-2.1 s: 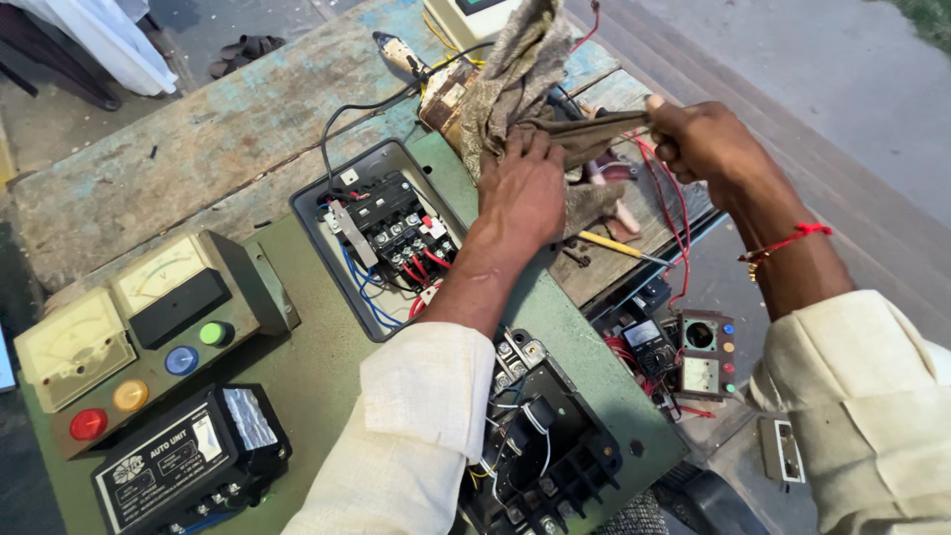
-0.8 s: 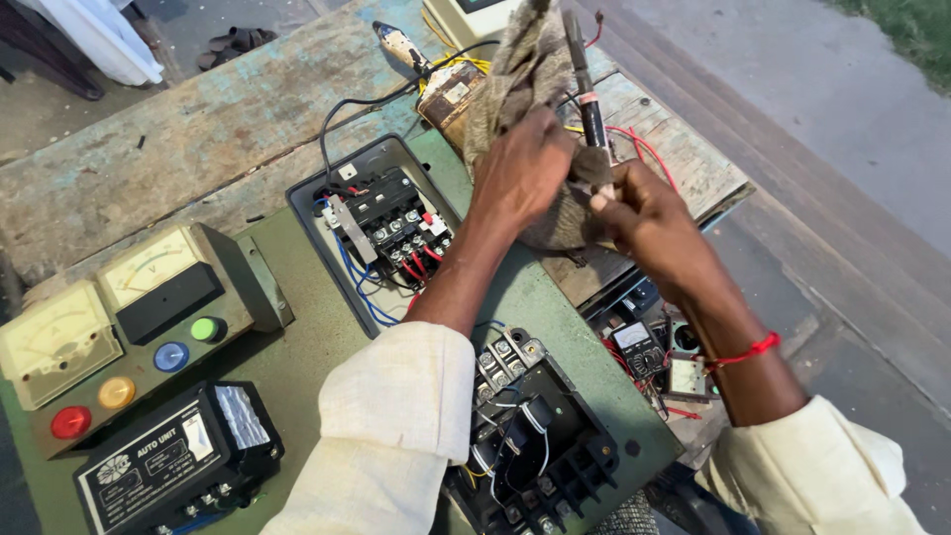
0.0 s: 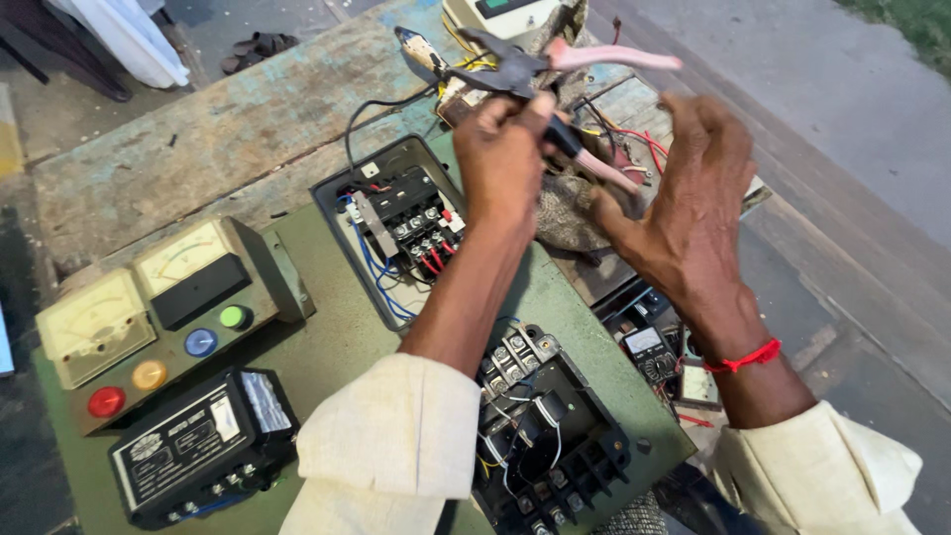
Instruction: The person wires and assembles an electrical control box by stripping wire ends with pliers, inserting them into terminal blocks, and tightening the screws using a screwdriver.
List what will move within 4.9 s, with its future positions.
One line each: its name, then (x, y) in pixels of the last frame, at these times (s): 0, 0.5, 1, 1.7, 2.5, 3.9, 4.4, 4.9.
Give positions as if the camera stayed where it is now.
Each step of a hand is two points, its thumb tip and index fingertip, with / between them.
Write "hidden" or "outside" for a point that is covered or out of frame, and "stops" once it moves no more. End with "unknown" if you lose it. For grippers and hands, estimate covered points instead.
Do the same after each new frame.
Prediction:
pink-handled pliers: (547, 86) (678, 193) (633, 339) (657, 364) (521, 433) (531, 419) stops
thin blue wire: hidden hidden hidden (504, 318) hidden (517, 299) stops
left hand: (544, 105)/(549, 110) (648, 209)/(586, 225) (478, 335)/(507, 306) (489, 324)/(508, 317) (491, 319)/(506, 306) (500, 307)/(514, 310) stops
right hand: (607, 201)/(672, 100) (638, 252)/(661, 190) (633, 398)/(645, 360) (655, 419)/(652, 355) (550, 406)/(574, 356) (533, 306)/(542, 290) (528, 320)/(526, 292) (555, 291)/(540, 300)

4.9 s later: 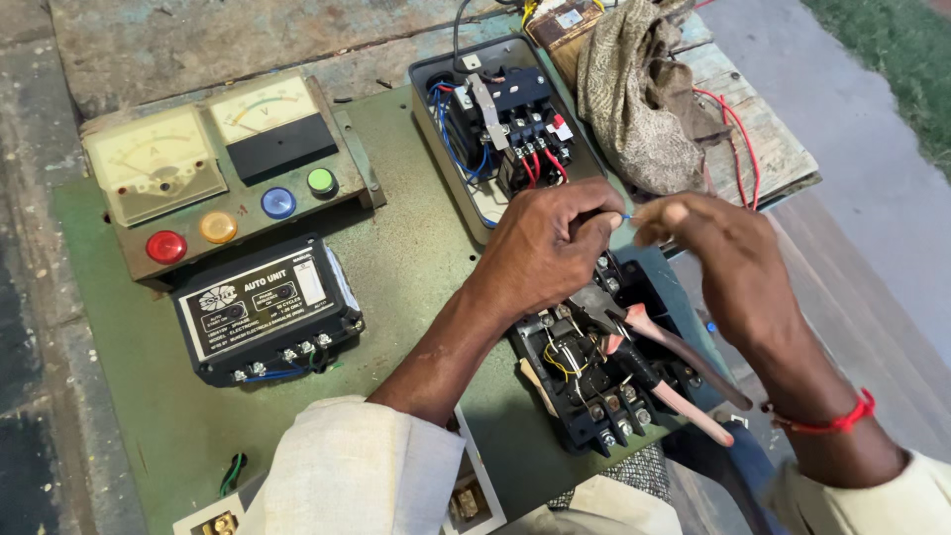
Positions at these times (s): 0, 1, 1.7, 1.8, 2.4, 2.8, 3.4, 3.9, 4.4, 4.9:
pink-handled pliers: (624, 330) (611, 332) (715, 299) (710, 297) (716, 297) (732, 323) (729, 304) (730, 292) (691, 256) (687, 256)
thin blue wire: hidden hidden hidden hidden hidden hidden hidden (637, 206) (618, 218) (610, 221)
left hand: (612, 221)/(618, 225) (609, 212)/(610, 221) (614, 223)/(616, 222) (611, 222)/(616, 223) (615, 232)/(613, 234) (606, 228)/(613, 224) (631, 292)/(660, 279) (629, 217)/(637, 215) (614, 226)/(621, 247) (609, 238)/(612, 263)
right hand: (670, 211)/(641, 223) (602, 363)/(613, 297) (721, 353)/(714, 313) (728, 342)/(716, 270) (747, 357)/(744, 319) (750, 388)/(705, 367) (715, 358)/(706, 324) (707, 339)/(708, 314) (691, 319)/(718, 224) (692, 311)/(714, 220)

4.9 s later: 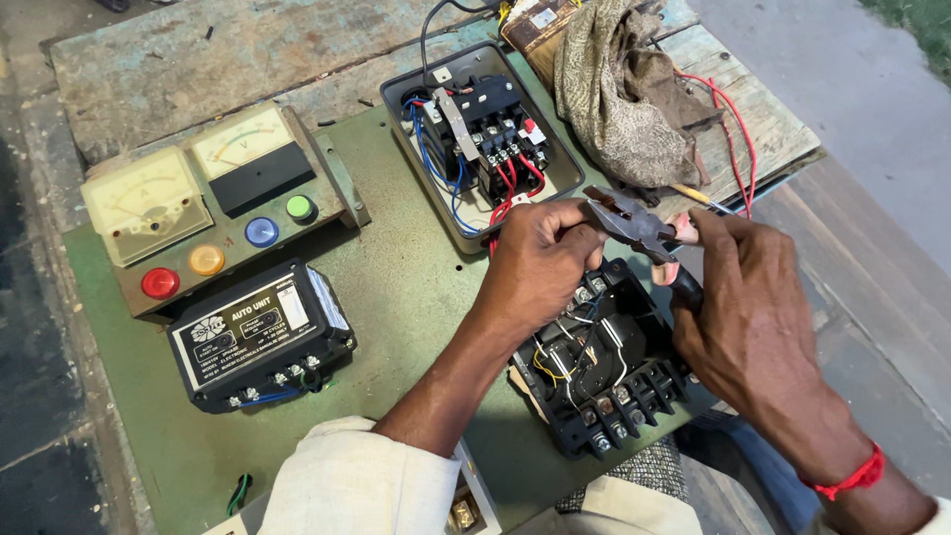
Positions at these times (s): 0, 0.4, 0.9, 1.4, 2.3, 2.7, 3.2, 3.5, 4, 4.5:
pink-handled pliers: (672, 248) (669, 249) (671, 252) (738, 218) (691, 255) (671, 238) (664, 258) (665, 263) (658, 251) (604, 240)
thin blue wire: (591, 218) (595, 222) (600, 225) (600, 207) (608, 205) (595, 211) (609, 208) hidden hidden hidden
left hand: (593, 236)/(597, 261) (597, 231)/(609, 250) (599, 233)/(621, 230) (587, 225)/(605, 223) (593, 217)/(607, 223) (596, 213)/(616, 205) (600, 218)/(611, 229) (610, 225)/(601, 230) (599, 215)/(615, 222) (562, 180)/(574, 205)
right hand: (687, 304)/(698, 208) (685, 302)/(695, 226) (687, 285)/(689, 240) (720, 256)/(711, 253) (684, 293)/(691, 223) (667, 271)/(683, 203) (659, 298)/(671, 267) (665, 309)/(671, 300) (666, 301)/(656, 216) (568, 275)/(566, 247)

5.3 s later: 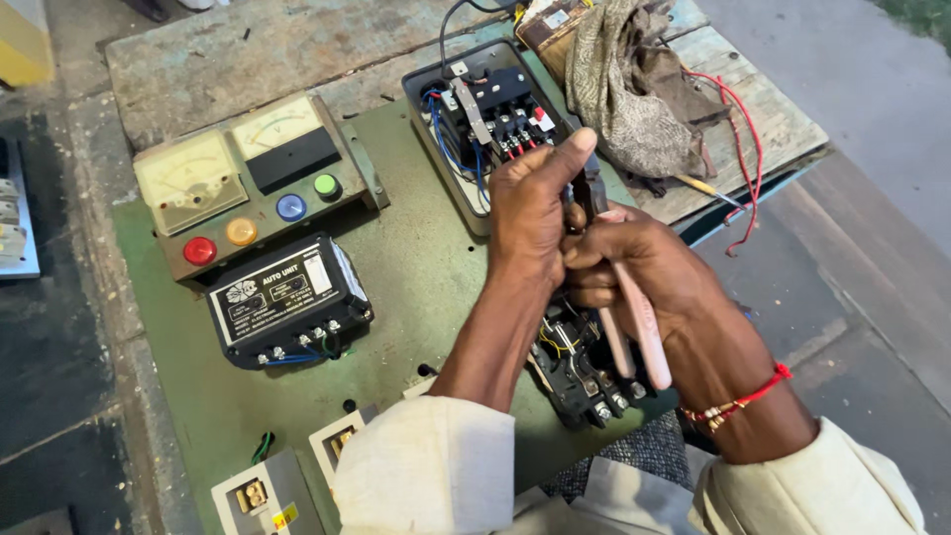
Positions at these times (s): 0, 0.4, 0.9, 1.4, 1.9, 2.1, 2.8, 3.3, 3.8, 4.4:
pink-handled pliers: (602, 223) (603, 226) (616, 227) (664, 221) (665, 227) (663, 227) (611, 225) (648, 206) (664, 257) (610, 291)
thin blue wire: hidden hidden hidden (618, 159) hidden hidden hidden hidden (590, 148) (620, 201)
left hand: (586, 140)/(576, 180) (574, 133)/(575, 182) (583, 152)/(585, 188) (605, 167)/(612, 171) (614, 179)/(614, 168) (612, 175)/(611, 168) (576, 128)/(582, 176) (572, 160)/(572, 200) (575, 149)/(587, 185) (607, 207)/(618, 201)
right hand: (581, 256)/(582, 228) (577, 261)/(579, 232) (597, 270)/(589, 229) (654, 261)/(615, 223) (640, 270)/(633, 251) (627, 259)/(635, 247) (586, 264)/(590, 231) (634, 208)/(636, 182) (644, 282)/(653, 228) (667, 229)/(671, 185)

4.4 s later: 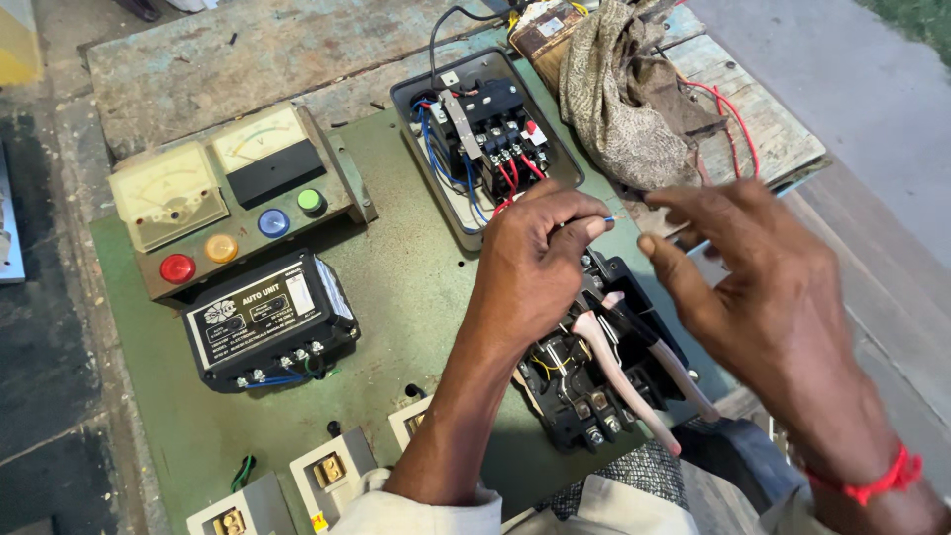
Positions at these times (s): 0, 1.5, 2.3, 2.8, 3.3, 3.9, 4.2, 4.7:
pink-handled pliers: (600, 312) (600, 312) (600, 312) (600, 312) (612, 323) (734, 300) (706, 291) (697, 338)
thin blue wire: (609, 220) (612, 235) (612, 240) (610, 238) (596, 222) (595, 223) (597, 229) (602, 236)
left hand: (596, 226)/(607, 219) (595, 236)/(606, 233) (591, 240)/(599, 239) (594, 239)/(600, 236) (585, 226)/(593, 220) (585, 225)/(590, 221) (588, 228)/(591, 223) (586, 235)/(590, 234)
right hand: (657, 250)/(662, 205) (641, 247)/(650, 211) (632, 256)/(640, 233) (665, 244)/(646, 272) (629, 368)/(650, 335) (730, 346)/(735, 283) (715, 338)/(729, 264) (736, 390)/(676, 361)

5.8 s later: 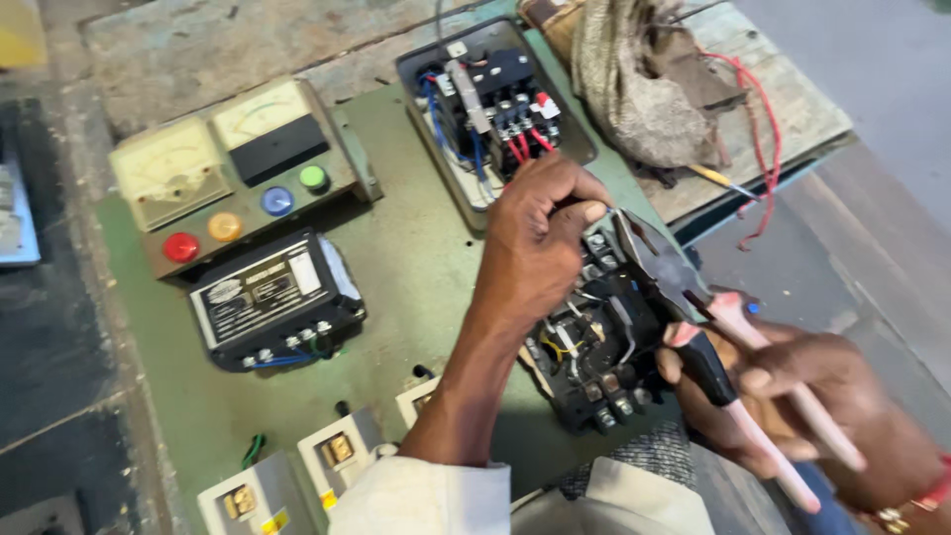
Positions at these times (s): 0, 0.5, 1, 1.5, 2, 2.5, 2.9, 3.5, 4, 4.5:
pink-handled pliers: (701, 318) (714, 285) (723, 308) (717, 286) (710, 326) (592, 329) stops
right hand: (751, 380)/(675, 343) (722, 332)/(732, 248) (778, 357)/(711, 335) (731, 326)/(720, 253) (729, 382)/(681, 358) (629, 363)/(635, 304) (650, 296)/(636, 273) (647, 304)/(631, 281) (649, 305)/(640, 285) (699, 221)/(701, 206)

